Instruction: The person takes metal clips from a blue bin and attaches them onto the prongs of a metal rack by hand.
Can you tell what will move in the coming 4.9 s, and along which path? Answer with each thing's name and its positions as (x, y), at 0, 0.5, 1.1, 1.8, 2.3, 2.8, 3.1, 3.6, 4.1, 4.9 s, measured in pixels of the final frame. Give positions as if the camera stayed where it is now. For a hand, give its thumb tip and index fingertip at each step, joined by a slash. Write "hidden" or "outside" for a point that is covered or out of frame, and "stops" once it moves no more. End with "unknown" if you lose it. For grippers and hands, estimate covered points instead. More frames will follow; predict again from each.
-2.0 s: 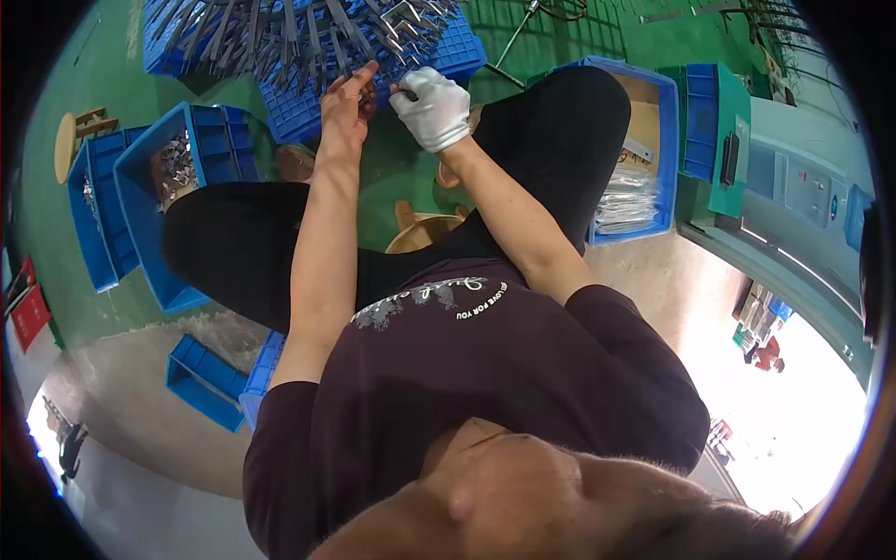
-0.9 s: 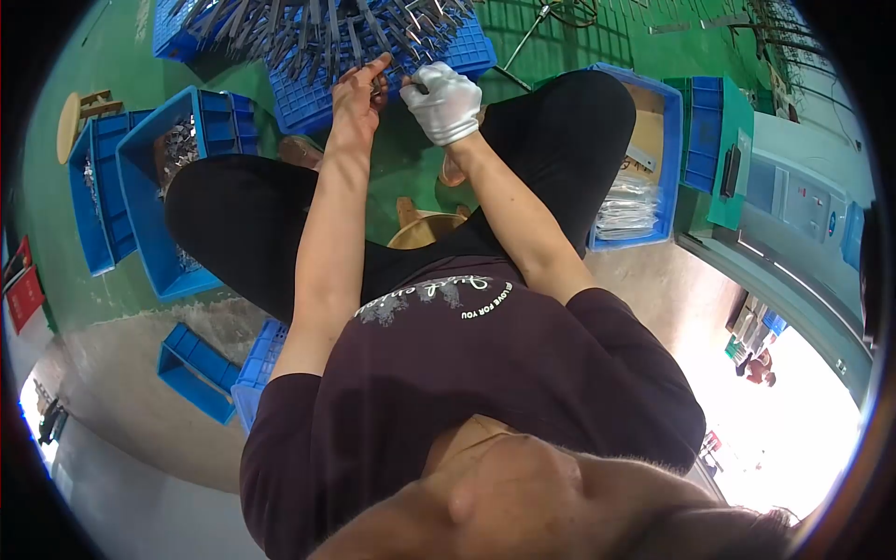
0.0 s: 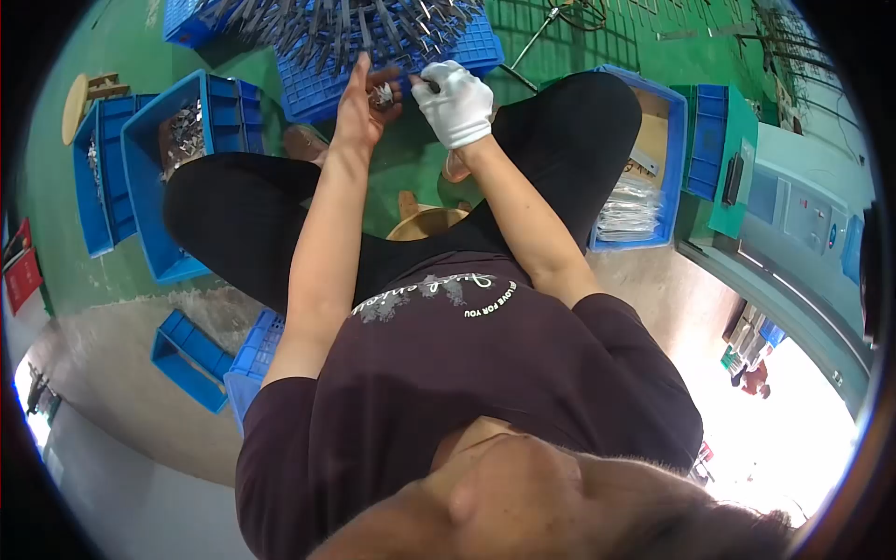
small metal clip: hidden (380, 105) (407, 76) (409, 57) (411, 52) (412, 53) (411, 53) (411, 47) hidden hidden
small bunch of metal clips: (382, 95) (377, 106) (382, 109) hidden hidden hidden hidden hidden (373, 105) (365, 110)
left hand: (363, 57)/(392, 72) (364, 78)/(389, 87) (394, 85)/(397, 85) (395, 32)/(386, 47) (395, 33)/(387, 45) (395, 34)/(385, 45) (395, 33)/(387, 43) (394, 33)/(387, 42) (337, 70)/(384, 70) (406, 99)/(399, 83)
right hand: (418, 80)/(425, 79) (389, 112)/(390, 101) (421, 73)/(422, 63) (417, 59)/(428, 59) (414, 56)/(423, 54) (413, 57)/(426, 58) (413, 56)/(426, 59) (411, 50)/(423, 50) (403, 96)/(407, 86) (412, 82)/(414, 81)

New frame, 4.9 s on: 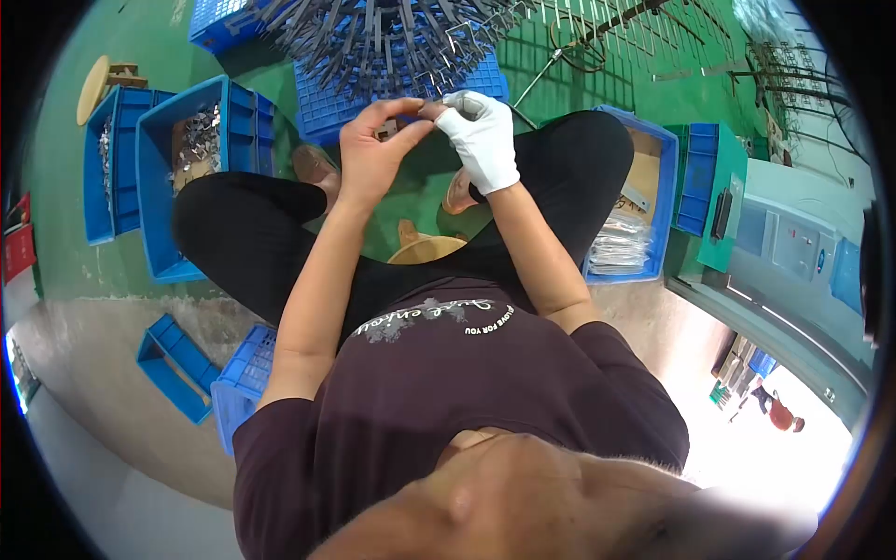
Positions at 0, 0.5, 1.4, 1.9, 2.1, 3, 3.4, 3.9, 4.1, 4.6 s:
small metal clip: (428, 106) (426, 86) (428, 70) (428, 71) (427, 70) (428, 68) (427, 68) (424, 67) (424, 65) (415, 64)
small bunch of metal clips: (385, 132) hidden hidden hidden hidden hidden hidden hidden hidden (376, 103)
left hand: (424, 125)/(418, 110) (411, 93)/(412, 84) (408, 41)/(401, 48) unknown
right hand: (430, 110)/(432, 109) (433, 98)/(439, 95) (433, 73)/(443, 77) stops

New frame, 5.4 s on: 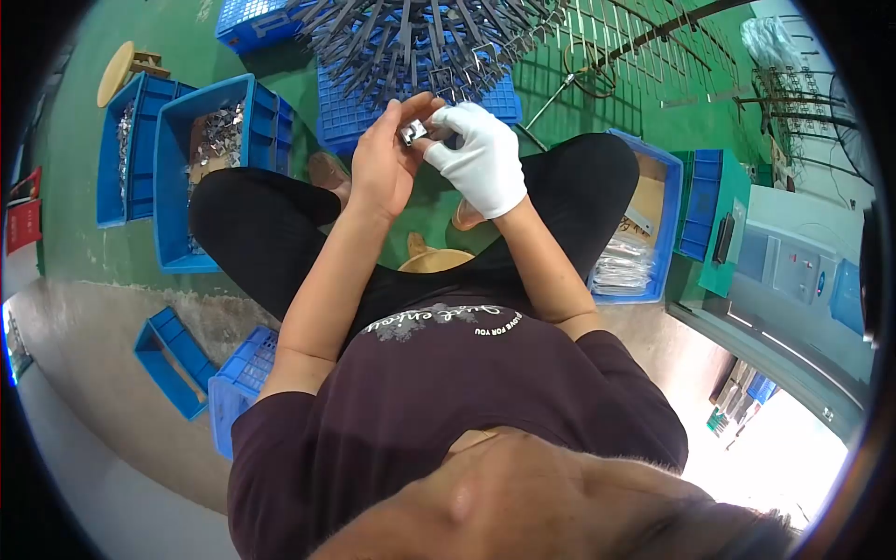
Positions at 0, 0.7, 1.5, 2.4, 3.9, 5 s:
small metal clip: (417, 130) (440, 93) (456, 70) (453, 62) hidden hidden
left hand: (392, 99)/(427, 96) (426, 89)/(432, 87) (437, 32)/(428, 43) (437, 29)/(431, 39) (412, 139)/(423, 137) (421, 135)/(424, 135)
right hand: (427, 142)/(432, 128) (456, 104)/(460, 95) (458, 75)/(473, 83) (453, 65)/(470, 73) (437, 139)/(435, 149) (432, 146)/(432, 149)

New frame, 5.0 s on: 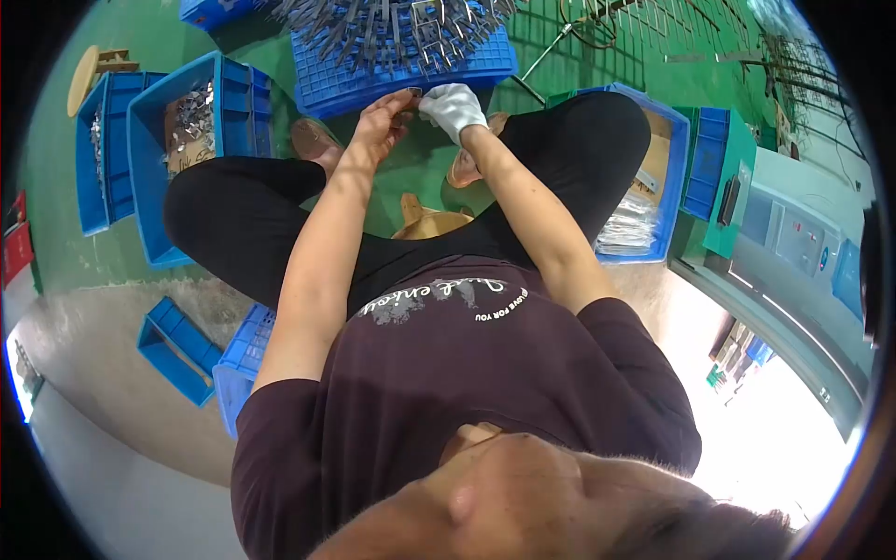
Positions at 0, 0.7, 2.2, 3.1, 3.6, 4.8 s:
small metal clip: hidden hidden hidden hidden (385, 117) (400, 98)
left hand: (409, 94)/(412, 93) (407, 68)/(400, 70) (405, 68)/(402, 71) (402, 64)/(404, 67) (371, 94)/(387, 97) (396, 89)/(395, 93)
right hand: (421, 105)/(421, 107) (418, 87)/(426, 91) (417, 83)/(426, 86) (416, 84)/(426, 86) (398, 115)/(400, 107) (401, 103)/(409, 98)

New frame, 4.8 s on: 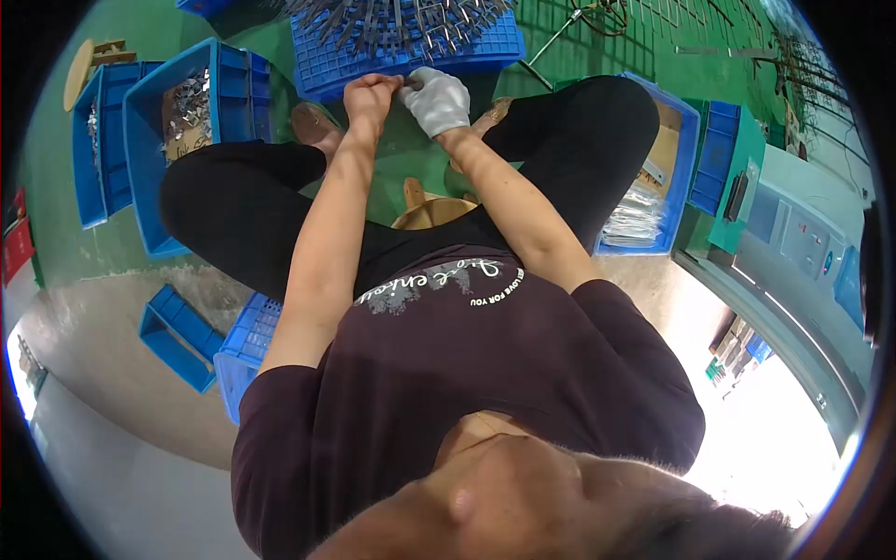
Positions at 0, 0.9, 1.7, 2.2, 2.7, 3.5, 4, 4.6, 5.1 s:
small metal clip: (403, 83) (414, 75) (408, 78) (414, 68) (414, 63) (412, 59) hidden hidden hidden
small metal clip: hidden hidden hidden hidden hidden hidden (369, 95) (399, 94) (401, 73)
left hand: (399, 74)/(397, 78) (404, 47)/(405, 53) (398, 68)/(397, 74) (395, 37)/(386, 44) (394, 38)/(389, 37) (393, 38)/(388, 37) (354, 71)/(377, 74) (389, 87)/(385, 80) (385, 54)/(391, 53)
right hand: (404, 88)/(412, 83) (419, 77)/(421, 74) (413, 85)/(417, 86) (409, 72)/(421, 73) (405, 68)/(419, 67) (406, 61)/(418, 64) (393, 99)/(399, 92) (402, 95)/(409, 92) (398, 76)/(410, 77)

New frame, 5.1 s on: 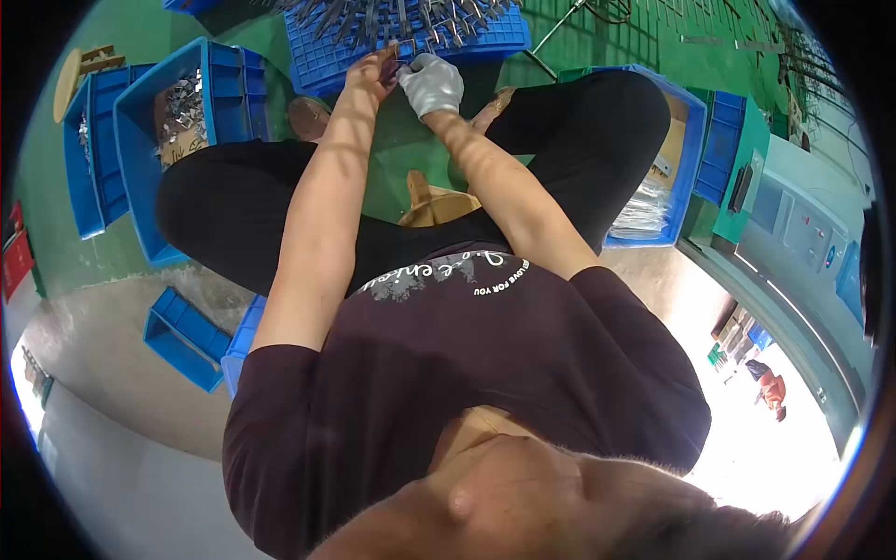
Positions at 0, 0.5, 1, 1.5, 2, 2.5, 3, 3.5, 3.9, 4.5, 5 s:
handful of metal clips: hidden hidden hidden hidden hidden hidden hidden hidden hidden (177, 180) (165, 195)
left hand: (385, 46)/(391, 44) (384, 48)/(391, 44) (382, 47)/(390, 42) (368, 40)/(373, 42) (382, 42)/(383, 43) (306, 95)/(301, 75) (171, 125)/(164, 129) (189, 107)/(175, 112) (189, 118)/(177, 124) (165, 170)/(173, 163) (145, 206)/(149, 195)
right hand: (401, 70)/(413, 70) (395, 68)/(410, 66) (397, 64)/(411, 63) (403, 64)/(413, 66) (405, 140)/(408, 138) (402, 147)/(405, 145) (411, 154)/(416, 150) (406, 164)/(410, 162) (407, 164)/(410, 161) (408, 153)/(411, 149) (405, 148)/(406, 146)

